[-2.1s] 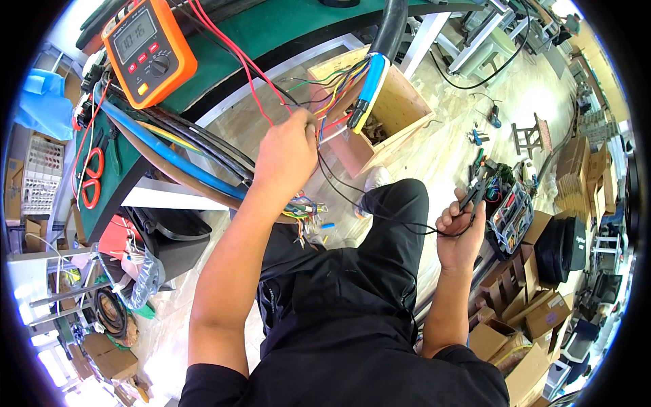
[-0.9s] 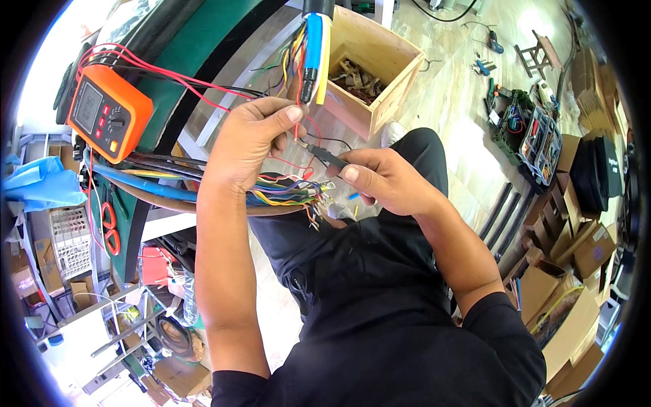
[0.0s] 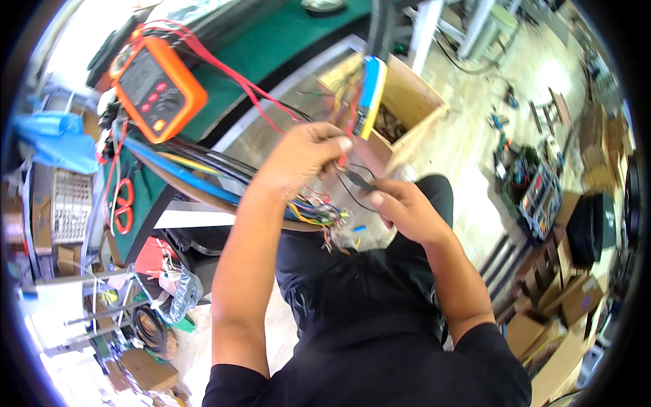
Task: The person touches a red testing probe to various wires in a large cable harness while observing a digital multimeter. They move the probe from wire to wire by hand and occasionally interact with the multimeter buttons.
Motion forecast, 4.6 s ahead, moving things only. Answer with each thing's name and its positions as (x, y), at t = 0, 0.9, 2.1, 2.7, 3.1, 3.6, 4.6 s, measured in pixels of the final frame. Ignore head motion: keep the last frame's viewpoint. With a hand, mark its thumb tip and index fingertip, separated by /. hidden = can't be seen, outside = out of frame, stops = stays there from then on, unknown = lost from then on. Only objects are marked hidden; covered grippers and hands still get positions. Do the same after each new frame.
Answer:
left hand: (353, 141)/(351, 145) (191, 143)/(162, 124) (196, 145)/(167, 124) stops

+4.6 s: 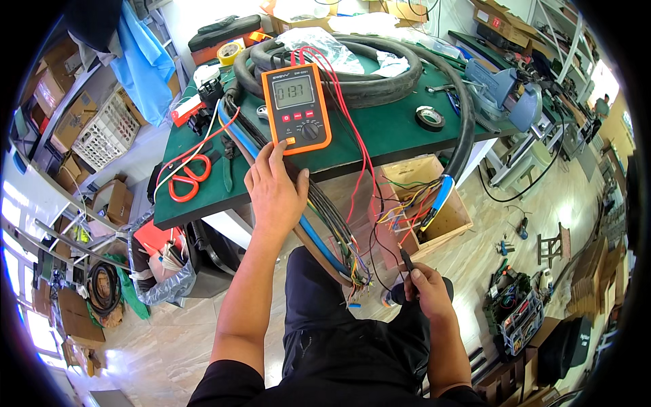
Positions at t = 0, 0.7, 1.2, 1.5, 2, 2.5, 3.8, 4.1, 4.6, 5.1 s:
black test clip probe: hidden (407, 262) (406, 261) (403, 261) (404, 261) (405, 261) (397, 252) (395, 249) (396, 253) (407, 259)

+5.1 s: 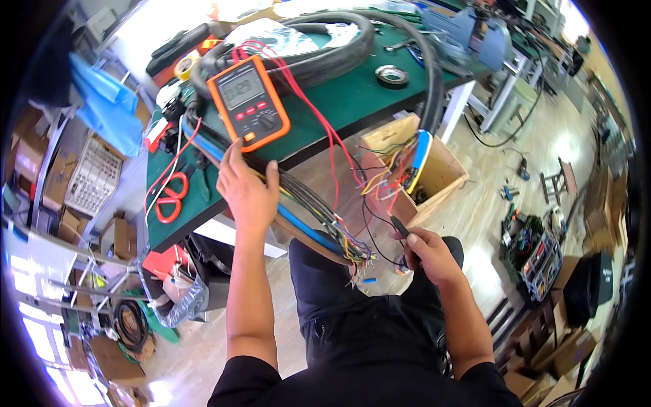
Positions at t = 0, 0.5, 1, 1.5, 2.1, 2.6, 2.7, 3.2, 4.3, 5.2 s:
black test clip probe: (400, 228) (402, 229) (405, 229) (400, 230) (402, 227) (402, 228) (402, 228) (396, 230) (381, 218) (383, 220)
left hand: (271, 167)/(238, 142) (271, 170)/(236, 145) (467, 361)/(474, 326) (176, 215)/(166, 201) (209, 185)/(194, 168) (202, 177)/(198, 166) (202, 173)/(198, 164) (208, 172)/(200, 166) (204, 168)/(200, 160) (206, 170)/(201, 160)
right hand: (408, 239)/(395, 241) (412, 237)/(399, 240) (413, 234)/(400, 239) (411, 236)/(398, 239) (411, 235)/(400, 238) (411, 235)/(400, 238) (412, 235)/(400, 238) (406, 237)/(394, 240) (389, 228)/(381, 234) (391, 231)/(382, 237)

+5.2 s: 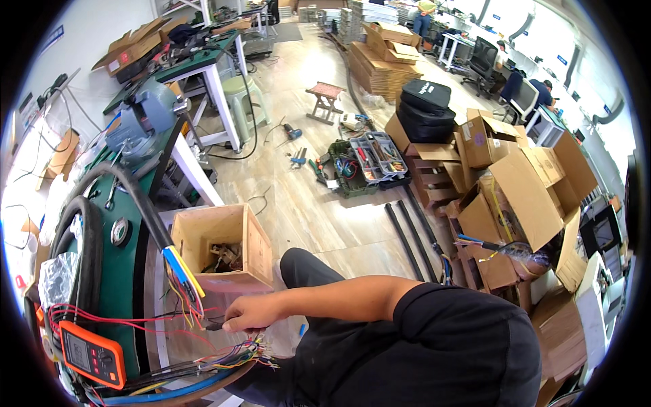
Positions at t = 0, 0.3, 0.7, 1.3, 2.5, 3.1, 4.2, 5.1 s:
black test clip probe: (215, 326) (223, 323) (226, 319) (224, 322) (228, 320) (231, 319) (272, 315) (276, 319)
red test clip probe: hidden hidden hidden hidden hidden hidden (241, 334) (270, 338)
long red harness wire with yellow tip: hidden hidden hidden hidden hidden hidden (196, 372) (242, 333)
left hand: outside outside outside outside outside outside (231, 353)/(230, 356) (241, 336)/(244, 334)
right hand: (225, 328)/(233, 332) (229, 325)/(234, 329) (232, 318)/(238, 323) (231, 321)/(239, 327) (232, 319)/(239, 324) (237, 317)/(247, 324) (279, 325)/(280, 328) (280, 332)/(270, 332)

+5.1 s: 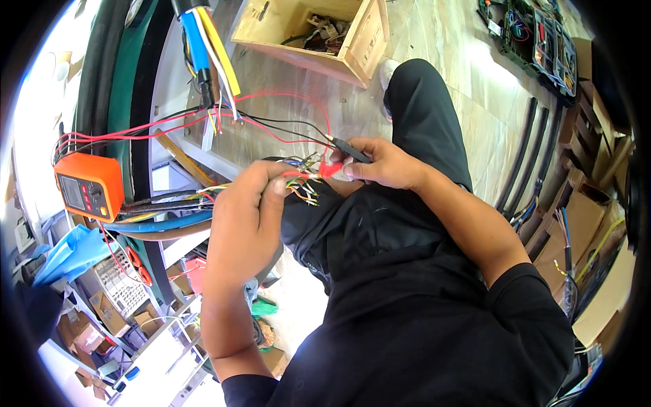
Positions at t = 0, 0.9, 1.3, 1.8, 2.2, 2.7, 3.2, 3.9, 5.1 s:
black test clip probe: (352, 151) (354, 223) (358, 211) (350, 184) stops
red test clip probe: (330, 168) (345, 245) (344, 230) (336, 199) (334, 194) (334, 196) (339, 193) stops
long red harness wire with yellow tip: (285, 176) (226, 248) (219, 245) (175, 241) (201, 241) (180, 233) (172, 224) (169, 224) (189, 239)
left hand: (281, 183)/(288, 177) (298, 289)/(292, 277) (282, 283)/(268, 278) (134, 249)/(147, 242) (150, 229)/(166, 230) (133, 227)/(140, 229) (128, 221)/(131, 220) (124, 217)/(128, 219) (132, 228)/(143, 225)
right hand: (348, 173)/(335, 163) (360, 251)/(347, 227) (360, 240)/(350, 213) (351, 212)/(346, 191) (350, 208)/(349, 190) stops

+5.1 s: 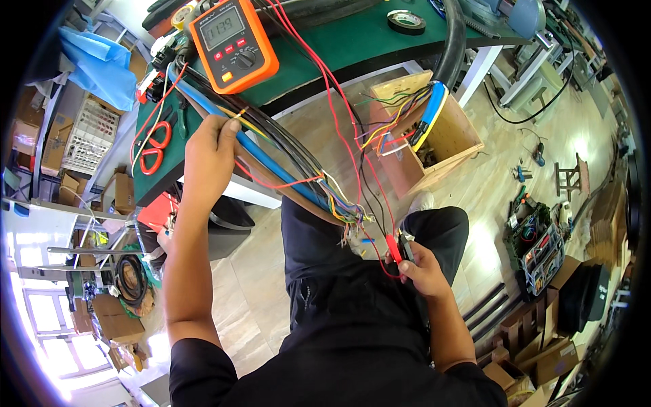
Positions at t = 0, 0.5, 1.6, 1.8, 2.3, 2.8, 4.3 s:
black test clip probe: (405, 249) (405, 246) (406, 244) (406, 243) (410, 244) (408, 241) (421, 237)
red test clip probe: (394, 248) (394, 246) (394, 244) (395, 243) (398, 244) (397, 242) (410, 236)
long red harness wire with yellow tip: (264, 184) (255, 165) (286, 198) (289, 198) (281, 185) (277, 176) (275, 174)
left hand: (233, 120)/(234, 128) (209, 124)/(221, 120) (272, 147)/(274, 137) (274, 147)/(278, 137) (255, 138)/(255, 129) (248, 131)/(245, 126) (298, 198)/(297, 193)

